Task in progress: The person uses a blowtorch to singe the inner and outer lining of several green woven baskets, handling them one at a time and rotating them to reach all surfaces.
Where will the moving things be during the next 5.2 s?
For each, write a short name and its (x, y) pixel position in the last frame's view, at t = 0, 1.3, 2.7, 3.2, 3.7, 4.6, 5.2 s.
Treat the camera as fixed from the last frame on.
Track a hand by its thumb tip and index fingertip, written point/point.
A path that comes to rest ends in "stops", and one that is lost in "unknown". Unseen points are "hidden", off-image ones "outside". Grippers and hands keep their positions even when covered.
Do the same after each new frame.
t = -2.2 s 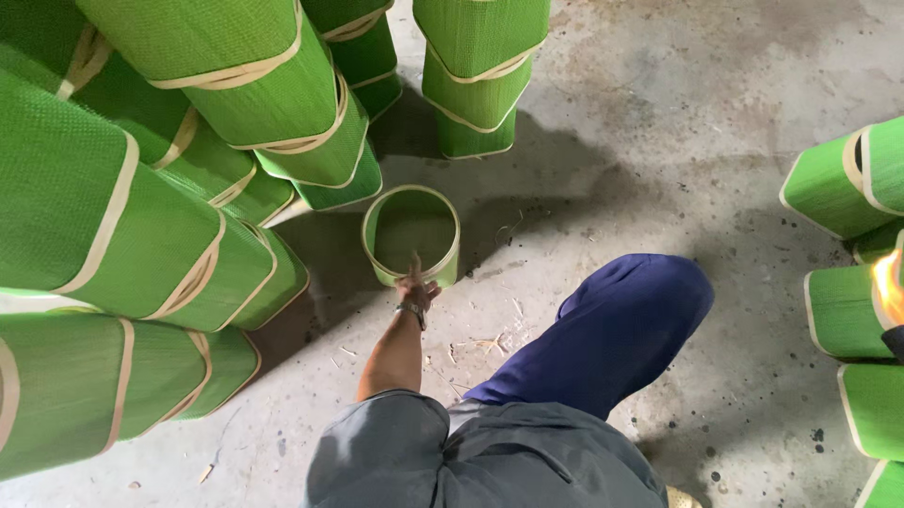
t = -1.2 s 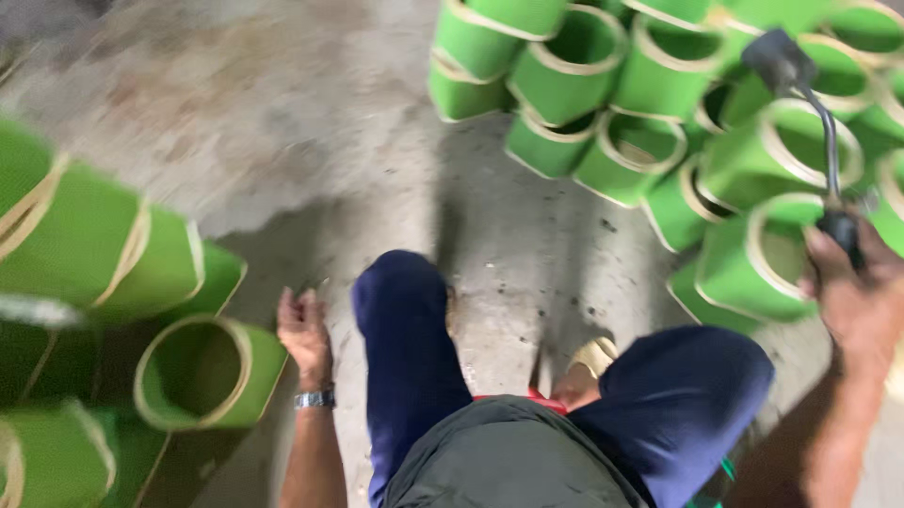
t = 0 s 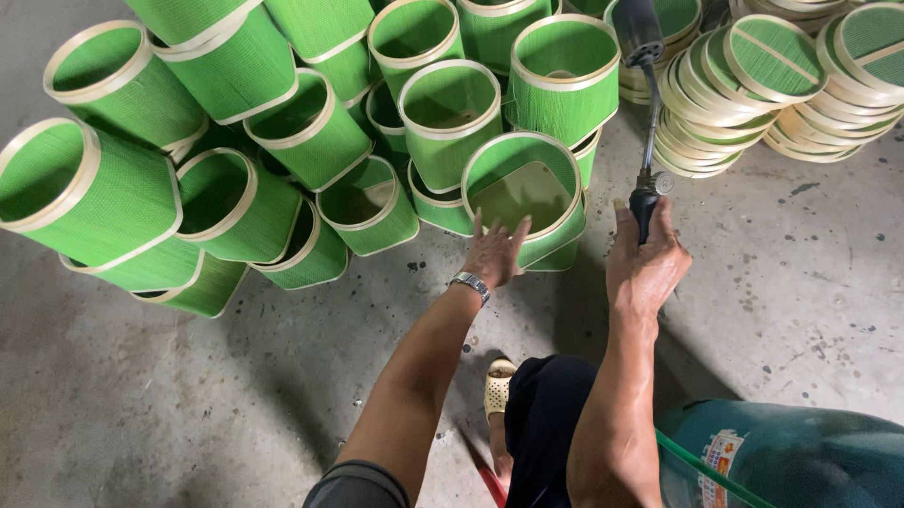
gas blowtorch: (650, 141) (425, 222) (345, 329) (327, 339) (305, 390) (394, 386) (407, 352)
green woven basket: (524, 198) (348, 378) stops
left hand: (514, 254)/(527, 213) (278, 446)/(263, 413) (177, 419)/(170, 427) (179, 421)/(172, 425) (185, 419)/(174, 433) (216, 428)/(195, 431) (208, 442)/(187, 441)
right hand: (623, 207)/(654, 197) (465, 273)/(471, 250) (382, 342)/(397, 329) (362, 347)/(365, 328) (345, 389)/(347, 377) (443, 408)/(447, 388) (445, 364)/(452, 347)

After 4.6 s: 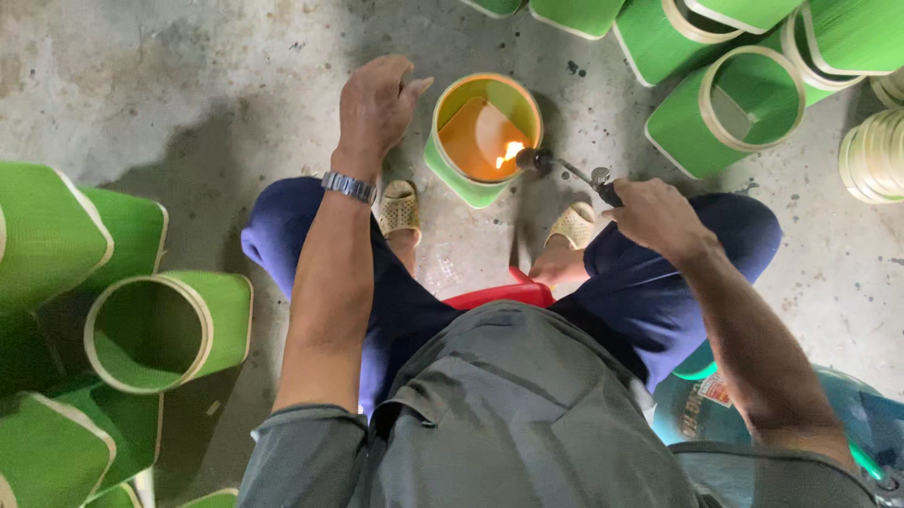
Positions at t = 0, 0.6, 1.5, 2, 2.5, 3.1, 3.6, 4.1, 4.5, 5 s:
gas blowtorch: (572, 171) (597, 150) (492, 122) (501, 120) (542, 127) (503, 114) (524, 117) (543, 147) (533, 83) (517, 124)
left hand: (428, 82)/(408, 70) (428, 88)/(410, 71) (428, 93)/(405, 85) (432, 92)/(410, 83) (433, 89)/(408, 79) (433, 83)/(406, 75) (430, 82)/(406, 71) (432, 87)/(408, 75) (435, 87)/(408, 74) (442, 120)/(428, 111)
right hand: (611, 216)/(622, 203) (635, 182)/(642, 174) (536, 152)/(542, 144) (544, 149)/(554, 139) (574, 142)/(572, 144) (534, 135)/(533, 137) (550, 153)/(565, 141) (583, 155)/(593, 163) (580, 102)/(590, 94) (562, 162)/(569, 143)

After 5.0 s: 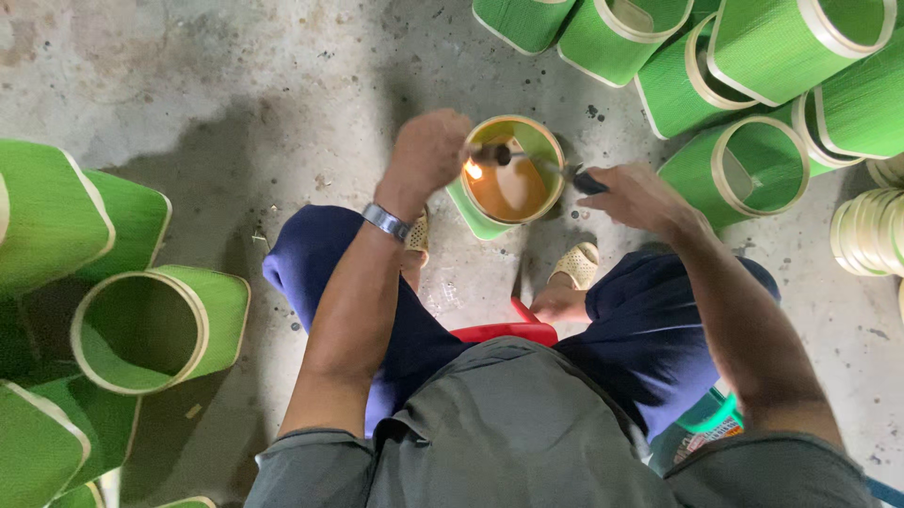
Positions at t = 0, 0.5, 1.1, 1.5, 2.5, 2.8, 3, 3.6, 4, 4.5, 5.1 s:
gas blowtorch: (544, 164) (703, 163) (664, 207) (691, 177) (639, 224) (628, 219) (633, 211) (703, 159) (721, 154) (713, 166) (737, 135)
green woven basket: (506, 175) (510, 180) (504, 193) (479, 187) (502, 24) (477, 88) (481, 115) (494, 198) (476, 202) (451, 55) (443, 42)
left hand: (473, 153)/(460, 142) (503, 259)/(505, 228) (468, 157)/(463, 158) (358, 123)/(385, 125) (396, 78)/(428, 47) (373, 130)/(434, 107) (369, 153)/(430, 139) (404, 169)/(408, 176) (335, 147)/(364, 142) (293, 121)/(329, 88) (285, 122)/(318, 92)
right hand: (585, 204)/(591, 187) (712, 250)/(713, 229) (716, 275)/(711, 237) (748, 265)/(742, 218) (687, 299)/(683, 255) (680, 292)/(683, 245) (699, 285)/(702, 234) (785, 243)/(766, 170) (794, 241)/(785, 196) (783, 251)/(777, 206) (780, 234)/(767, 187)

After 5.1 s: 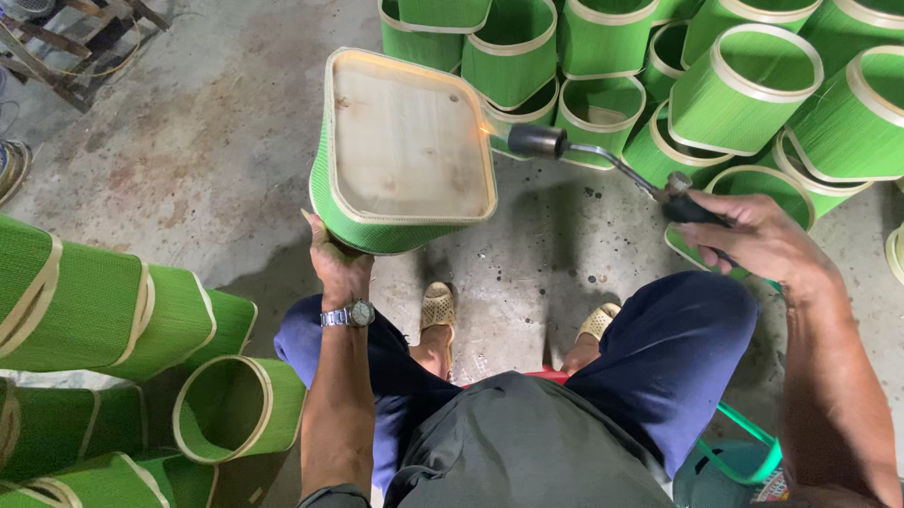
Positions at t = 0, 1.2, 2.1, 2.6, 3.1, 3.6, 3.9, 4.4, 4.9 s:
gas blowtorch: (624, 168) (625, 192) (596, 195) (575, 193) (552, 190) (538, 184) (547, 218) (570, 226) (624, 240)
green woven basket: (404, 152) (400, 199) (422, 202) (410, 196) (414, 194) (395, 175) (393, 181) (407, 180) (419, 178)
left hand: (308, 219)/(331, 198) (314, 171)/(323, 182) (368, 184)/(376, 192) (363, 195)/(373, 198) (366, 207)/(377, 210) (361, 206)/(376, 210) (343, 211)/(355, 207) (346, 229)/(358, 215) (315, 199)/(331, 186)
right hand: (687, 235)/(669, 202) (698, 241)/(684, 214) (656, 243)/(653, 198) (631, 251)/(631, 208) (598, 251)/(603, 208) (591, 246)/(593, 202) (597, 280)/(605, 237) (626, 294)/(627, 259) (681, 304)/(669, 275)

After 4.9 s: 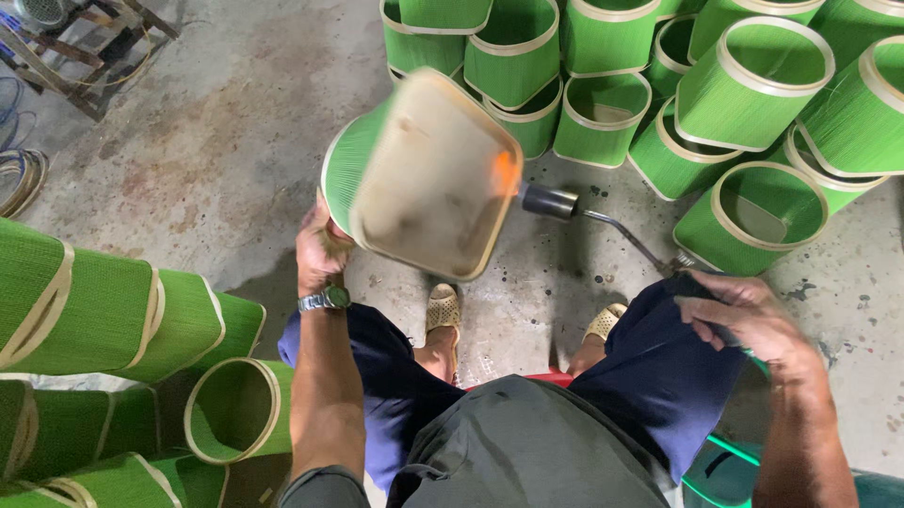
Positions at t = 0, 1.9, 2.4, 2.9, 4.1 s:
gas blowtorch: (629, 237) hidden hidden hidden (789, 87)
green woven basket: (421, 175) (160, 267) (165, 422) (172, 404) hidden
green woven basket: (445, 16) hidden hidden hidden outside
left hand: (317, 198)/(333, 184) (212, 267)/(197, 251) (212, 410)/(207, 411) (219, 406)/(201, 389) (474, 22)/outside

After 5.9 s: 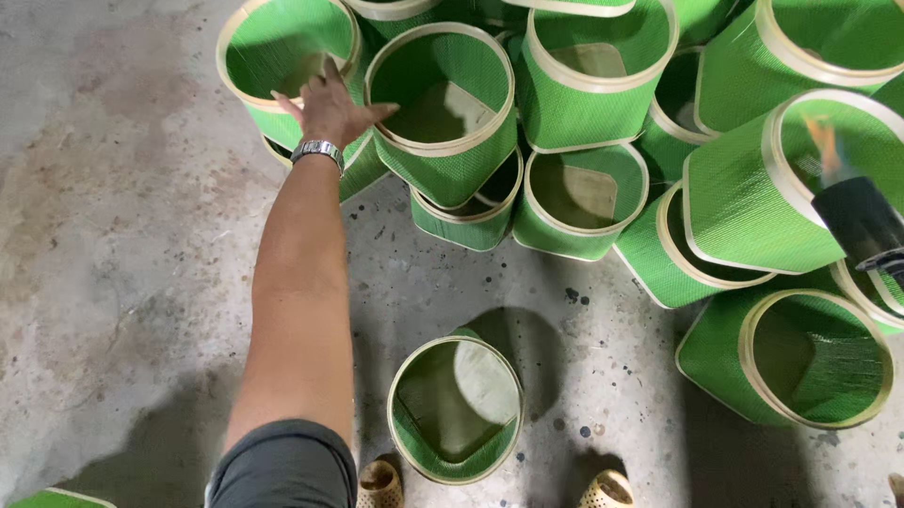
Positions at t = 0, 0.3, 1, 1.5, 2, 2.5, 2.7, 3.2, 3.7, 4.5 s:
gas blowtorch: hidden outside outside outside outside (552, 415) (525, 402) (436, 427) outside outside
green woven basket: (290, 63) (286, 132) (498, 265) (557, 302) stops
green woven basket: (442, 110) (439, 125) (628, 365) (647, 406) stops
left hand: (395, 110)/(325, 56) (366, 125)/(355, 134) (589, 315)/(576, 314) (497, 501)/(485, 455) (316, 490)/(290, 454) (272, 506)/(245, 477) outside/(229, 506) (230, 507)/outside (249, 494)/(240, 498) (286, 474)/(276, 474)

